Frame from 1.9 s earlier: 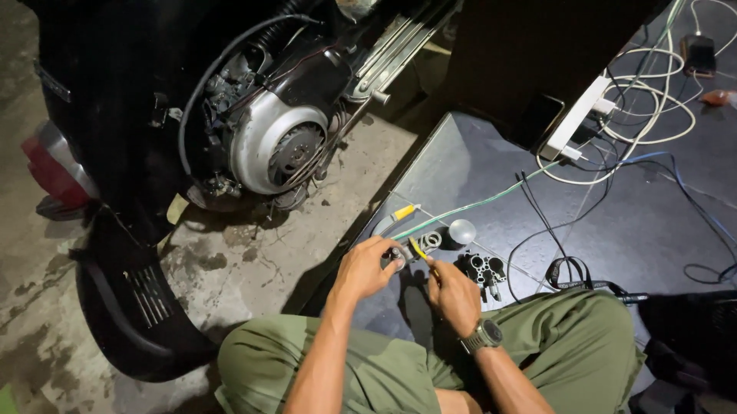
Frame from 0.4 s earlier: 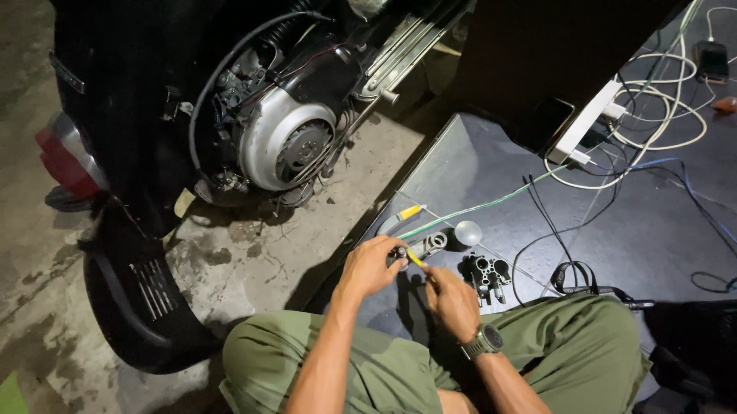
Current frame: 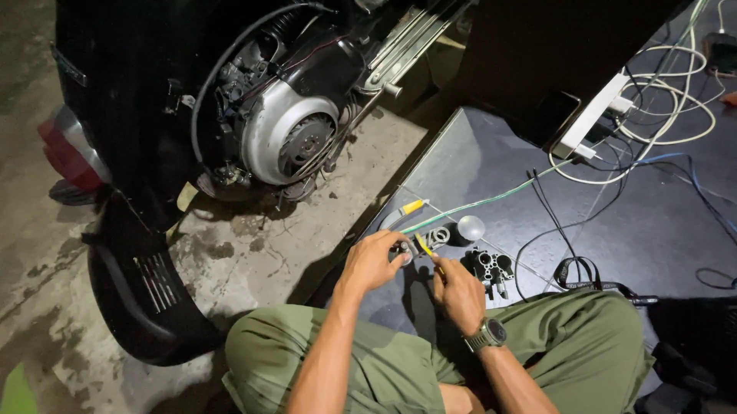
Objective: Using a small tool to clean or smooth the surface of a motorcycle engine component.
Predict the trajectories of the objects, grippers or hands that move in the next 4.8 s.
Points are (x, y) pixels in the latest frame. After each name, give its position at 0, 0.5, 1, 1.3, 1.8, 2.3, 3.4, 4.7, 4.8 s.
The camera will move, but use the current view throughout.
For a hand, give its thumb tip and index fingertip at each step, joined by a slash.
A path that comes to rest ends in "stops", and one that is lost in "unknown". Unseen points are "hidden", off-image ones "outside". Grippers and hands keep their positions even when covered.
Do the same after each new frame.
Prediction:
small yellow-handled brush: (428, 251) (425, 257) (431, 252) (431, 251) (420, 263) (432, 253) (421, 257) (438, 250) (436, 258)
right hand: (439, 274)/(434, 262) (434, 279)/(429, 267) (442, 276)/(435, 261) (441, 275)/(435, 262) (432, 288)/(425, 272) (444, 275)/(437, 261) (431, 278)/(425, 267) (447, 270)/(441, 258) (447, 281)/(441, 269)

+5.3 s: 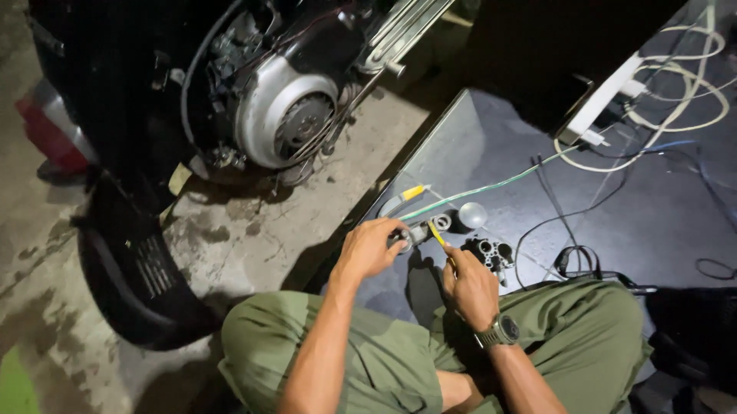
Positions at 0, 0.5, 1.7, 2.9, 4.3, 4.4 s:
small yellow-handled brush: (440, 238) (441, 243) (456, 243) (453, 239) (457, 239) (440, 250)
right hand: (452, 264)/(446, 252) (447, 271)/(447, 253) (456, 265)/(461, 246) (460, 268)/(460, 246) (464, 268)/(463, 247) (451, 277)/(446, 256)

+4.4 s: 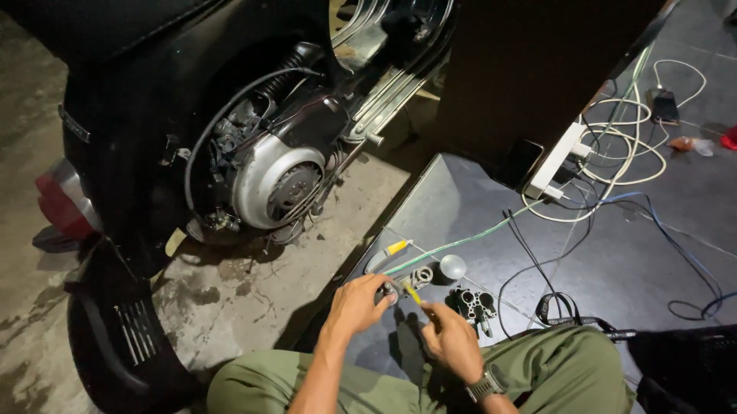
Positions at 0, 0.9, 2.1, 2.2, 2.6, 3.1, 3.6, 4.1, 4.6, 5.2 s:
small yellow-handled brush: (418, 300) (413, 304) (407, 305) (412, 299) (420, 291) (407, 301) (413, 295) (405, 301) (407, 287) (402, 293)
right hand: (431, 327)/(425, 306) (429, 331)/(422, 311) (423, 329)/(414, 311) (426, 324)/(421, 304) (431, 316)/(428, 297) (422, 328)/(416, 308) (427, 322)/(422, 304) (419, 325)/(411, 311) (418, 313)/(411, 297) (415, 317)/(408, 299)

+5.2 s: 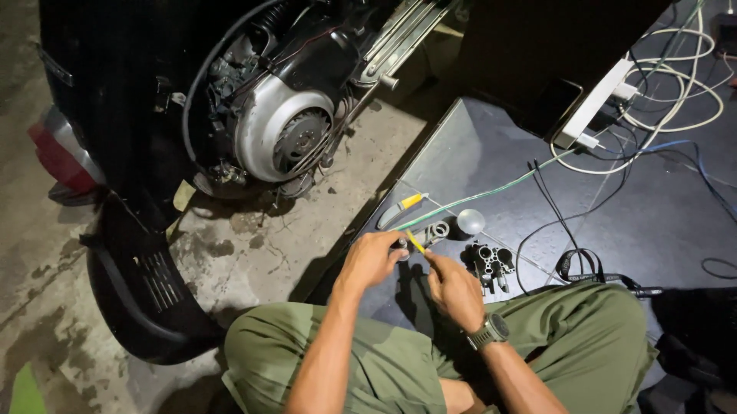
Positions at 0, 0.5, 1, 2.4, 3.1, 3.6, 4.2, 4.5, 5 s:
small yellow-handled brush: (421, 250) (431, 238) (427, 240) (456, 234) (414, 273) (421, 266) (416, 273) (413, 276) (426, 264)
grey metal engine arm with ring end: (423, 237) (420, 236) (421, 237) (407, 257) (388, 263) stops
left hand: (400, 254)/(406, 240) (401, 255)/(404, 243) (402, 256)/(406, 242) (393, 242)/(387, 230) (392, 242)/(395, 229) stops
right hand: (434, 273)/(427, 255) (446, 265)/(437, 247) (442, 266)/(435, 248) (467, 261)/(464, 239) (429, 280)/(425, 271) (441, 281)/(438, 273) (437, 287)/(432, 280) (435, 287)/(433, 283) (448, 277)/(442, 272)

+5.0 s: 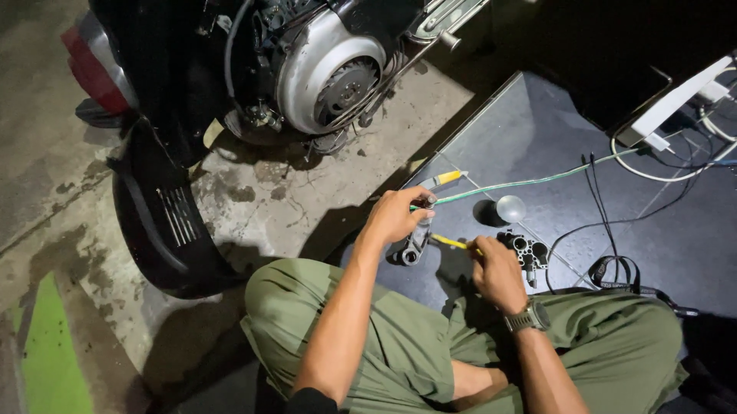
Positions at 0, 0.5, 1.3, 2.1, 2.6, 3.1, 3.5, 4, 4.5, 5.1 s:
small yellow-handled brush: (456, 244) (438, 256) (453, 246) (460, 245) (441, 250) (453, 248) (454, 245) (442, 253) (458, 245) (451, 246)
right hand: (477, 260)/(471, 255) (455, 265)/(457, 266) (475, 264)/(468, 254) (484, 263)/(477, 257) (461, 267)/(457, 261) (476, 264)/(473, 264) (473, 262)/(474, 255) (457, 266)/(456, 259) (474, 261)/(477, 255) (467, 260)/(467, 254)

